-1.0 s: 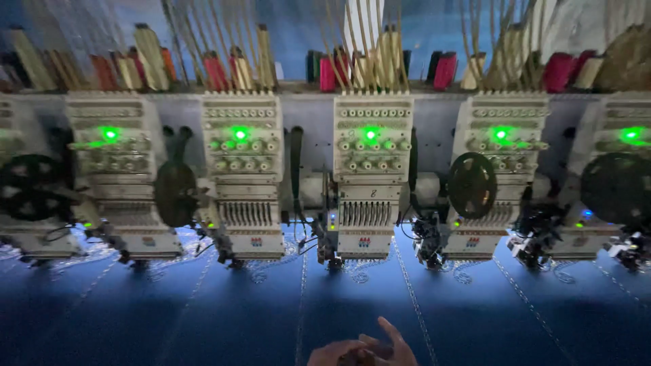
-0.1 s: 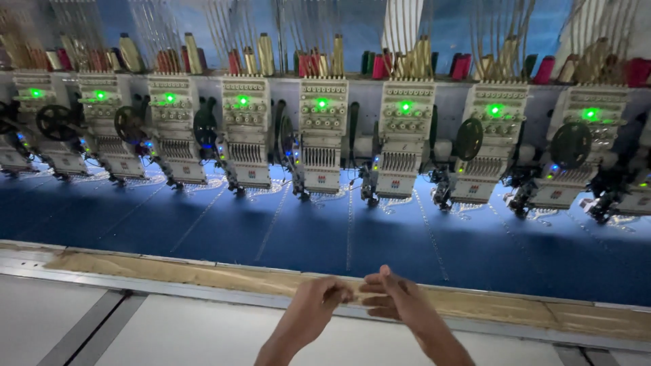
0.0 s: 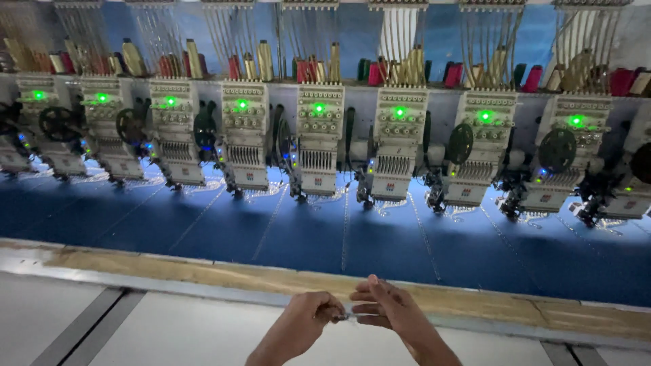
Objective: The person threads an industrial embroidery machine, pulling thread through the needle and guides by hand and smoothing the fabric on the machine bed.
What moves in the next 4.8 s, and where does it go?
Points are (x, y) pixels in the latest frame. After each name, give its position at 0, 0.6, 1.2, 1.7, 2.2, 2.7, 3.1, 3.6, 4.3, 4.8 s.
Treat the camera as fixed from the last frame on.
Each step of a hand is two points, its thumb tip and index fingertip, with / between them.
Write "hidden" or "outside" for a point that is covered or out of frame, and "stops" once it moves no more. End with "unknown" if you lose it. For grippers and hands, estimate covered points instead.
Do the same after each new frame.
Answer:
left hand: (332, 307)/(340, 318) outside outside unknown
right hand: (373, 275)/(356, 290) outside outside unknown

